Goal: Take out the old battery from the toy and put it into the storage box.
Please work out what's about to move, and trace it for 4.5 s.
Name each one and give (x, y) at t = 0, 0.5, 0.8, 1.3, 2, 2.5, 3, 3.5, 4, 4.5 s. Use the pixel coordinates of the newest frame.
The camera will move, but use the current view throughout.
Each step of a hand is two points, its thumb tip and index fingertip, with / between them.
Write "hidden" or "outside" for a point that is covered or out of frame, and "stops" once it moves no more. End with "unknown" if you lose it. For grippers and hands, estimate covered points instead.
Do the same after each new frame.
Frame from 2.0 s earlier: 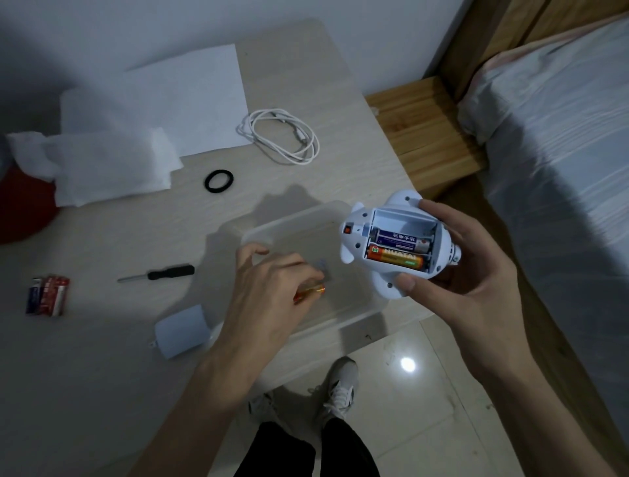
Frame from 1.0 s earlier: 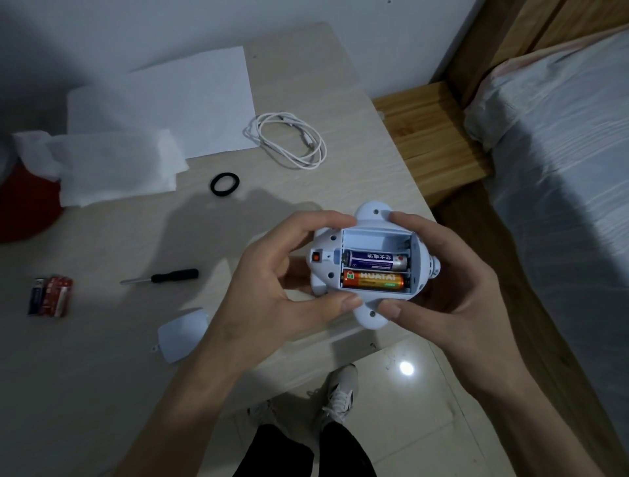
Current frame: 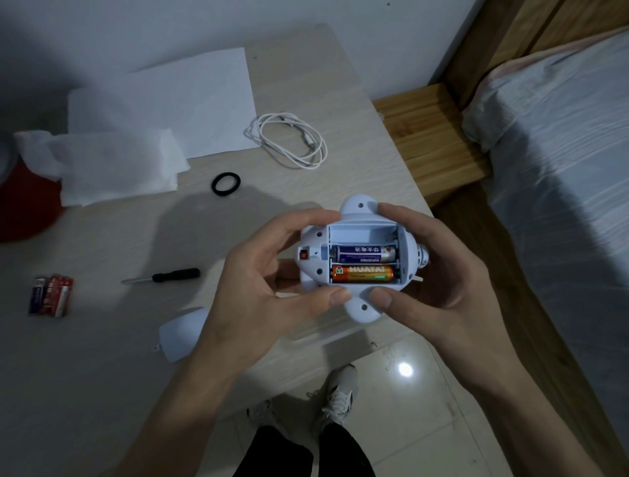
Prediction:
orange battery: (363, 273) (368, 276) (362, 284) (361, 283) (354, 292) (348, 289) (365, 288) (369, 294) (366, 288) (373, 295)
dark blue battery: (364, 254) (372, 258) (366, 268) (364, 266) (351, 274) (349, 274) (356, 269) (361, 273) (363, 271) (359, 280)
left hand: (352, 291)/(339, 217) (385, 268)/(384, 244) (386, 282)/(402, 277) (382, 285)/(382, 275) (385, 297)/(372, 291) (369, 292)/(380, 283) (371, 293)/(380, 279) (373, 294)/(395, 283) (391, 301)/(389, 290) (375, 287)/(398, 287)
right hand: (374, 284)/(381, 208) (375, 286)/(393, 209) (373, 303)/(388, 215) (361, 306)/(381, 218) (357, 308)/(369, 236) (355, 309)/(367, 232) (368, 305)/(376, 223) (375, 308)/(379, 227) (381, 303)/(387, 226) (385, 312)/(382, 228)

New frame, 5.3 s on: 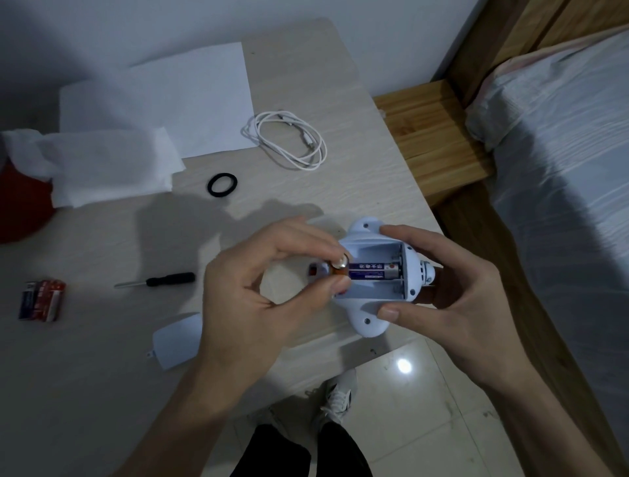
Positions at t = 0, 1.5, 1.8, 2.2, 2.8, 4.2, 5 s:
dark blue battery: (372, 270) (371, 285) (354, 285) (342, 280) (316, 268) (339, 274) (332, 273)
left hand: (343, 275)/(338, 251) (358, 321)/(345, 247) (342, 319)/(331, 241) (329, 314)/(315, 241) (309, 308)/(289, 226) (328, 313)/(317, 239) (321, 306)/(307, 230)
right hand: (382, 312)/(387, 225) (387, 318)/(387, 236) (370, 289)/(364, 239) (327, 286)/(327, 250) (349, 271)/(345, 237) (318, 285)/(335, 228) (340, 284)/(322, 261)

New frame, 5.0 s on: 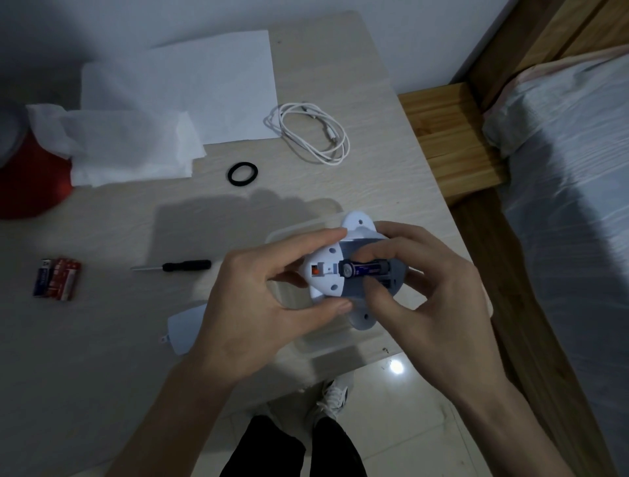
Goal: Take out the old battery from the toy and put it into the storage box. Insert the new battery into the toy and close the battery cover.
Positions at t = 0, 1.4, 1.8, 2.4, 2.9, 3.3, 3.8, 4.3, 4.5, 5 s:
dark blue battery: (365, 269) (355, 282) (353, 284) (320, 294) stops
blue and white battery: (42, 277) (42, 277) (42, 277) (42, 277) (42, 277) (42, 277) (42, 277) (42, 277) (42, 277) (58, 271)
left hand: (346, 301)/(338, 224) (268, 312)/(252, 242) (253, 314)/(233, 245) (248, 316)/(228, 247) (240, 331)/(219, 251) (161, 356)/(140, 275) outside outside outside (91, 273)/(45, 245)
right hand: (370, 280)/(351, 256) (338, 287)/(330, 268) (335, 292)/(329, 275) (330, 295)/(323, 272) (278, 337)/(269, 231) (191, 363)/(182, 256) outside outside outside (95, 356)/(46, 277)

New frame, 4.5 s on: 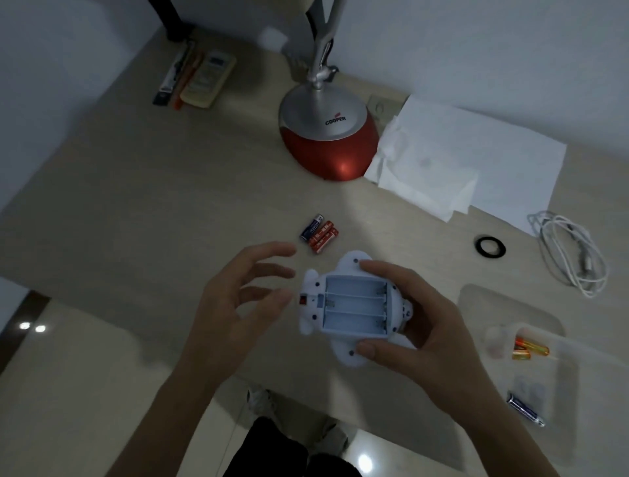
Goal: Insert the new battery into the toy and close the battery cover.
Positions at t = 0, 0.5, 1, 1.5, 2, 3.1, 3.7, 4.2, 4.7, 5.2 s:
blue and white battery: (312, 227) (314, 226) (313, 229) (314, 227) (324, 209) hidden (371, 293) (357, 291) (296, 278) (283, 276)
red battery: (326, 240) (326, 240) (326, 240) (326, 240) (326, 240) (326, 240) (326, 240) (326, 240) (332, 249) (338, 258)
left hand: (286, 284)/(290, 248) (336, 243)/(321, 204) (333, 244)/(324, 214) (315, 223)/(318, 214) (320, 210)/(331, 193) (370, 285)/(386, 275) (363, 281)/(365, 274) (332, 315)/(335, 248) (280, 307)/(277, 240) (268, 305)/(263, 240)
right hand: (358, 343)/(366, 266) (385, 333)/(402, 260) (392, 328)/(403, 256) (391, 324)/(401, 254) (388, 327)/(400, 255) (360, 329)/(376, 260) (363, 334)/(376, 258) (362, 346)/(373, 262) (345, 248)/(333, 235) (332, 259)/(331, 256)

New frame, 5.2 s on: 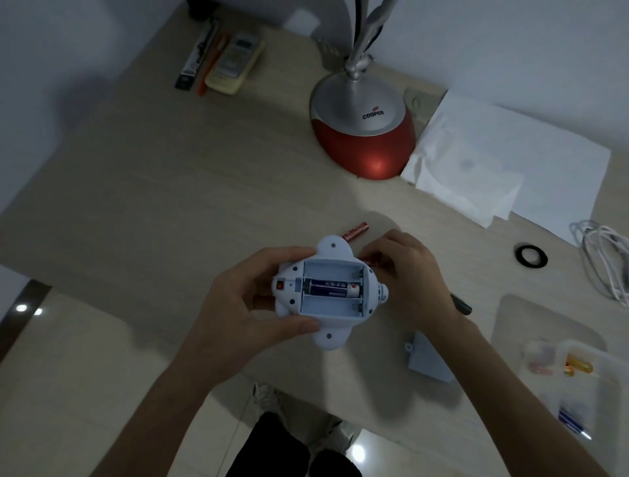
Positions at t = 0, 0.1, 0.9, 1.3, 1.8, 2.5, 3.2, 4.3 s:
blue and white battery: (332, 288) (334, 289) (383, 286) (397, 293) (400, 298) (400, 306) (342, 299) (310, 275)
red battery: (371, 263) (374, 256) (438, 282) (444, 287) (427, 295) (402, 324) (341, 317) (310, 289)
left hand: (317, 321)/(311, 248) (319, 321)/(313, 249) (372, 318)/(361, 241) (387, 327)/(376, 247) (398, 328)/(384, 248) (395, 349)/(395, 259) (336, 330)/(323, 268) (301, 295)/(292, 248)
right hand: (364, 264)/(364, 260) (369, 260)/(368, 252) (418, 295)/(444, 283) (426, 290)/(430, 252) (417, 291)/(413, 266) (395, 317)/(385, 306) (363, 295)/(342, 287) (345, 237)/(344, 227)

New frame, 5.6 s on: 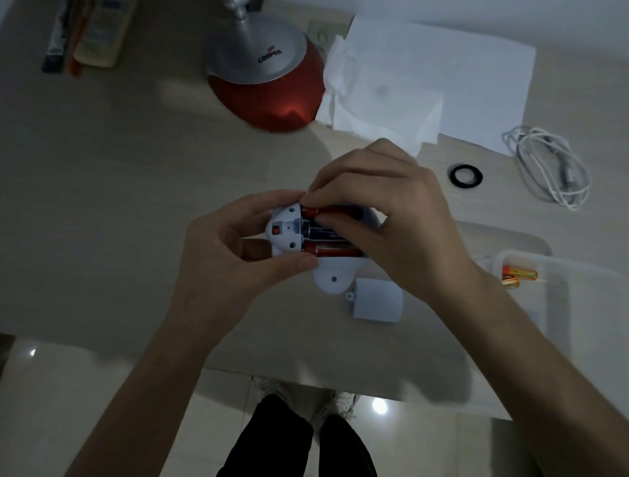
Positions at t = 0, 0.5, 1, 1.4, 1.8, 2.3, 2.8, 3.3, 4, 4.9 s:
blue and white battery: (328, 233) (334, 232) (330, 242) (299, 279) (297, 294) (308, 289) hidden hidden hidden hidden
red battery: (332, 250) (340, 250) (329, 262) (299, 297) (296, 311) (308, 305) hidden hidden hidden hidden
red battery: (330, 212) (336, 210) (327, 223) (298, 261) (298, 277) (309, 273) hidden hidden hidden hidden
pale blue battery cover: (377, 300) (377, 300) (377, 300) (377, 300) (383, 302) (395, 285) (333, 276) (333, 276) (341, 271) (346, 254)
left hand: (311, 260)/(298, 191) (324, 257)/(304, 189) (314, 268)/(293, 197) (282, 316)/(269, 240) (277, 324)/(272, 258) (289, 318)/(283, 254) (318, 322)/(301, 247) (315, 317)/(298, 240) (314, 306)/(303, 237) (320, 284)/(309, 218)
right hand: (320, 203)/(315, 198) (330, 210)/(325, 213) (363, 250)/(360, 210) (365, 321)/(376, 269) (372, 316)/(384, 272) (376, 310)/(396, 262) (318, 308)/(333, 247) (323, 303)/(339, 246) (329, 301)/(343, 249) (335, 280)/(336, 226)

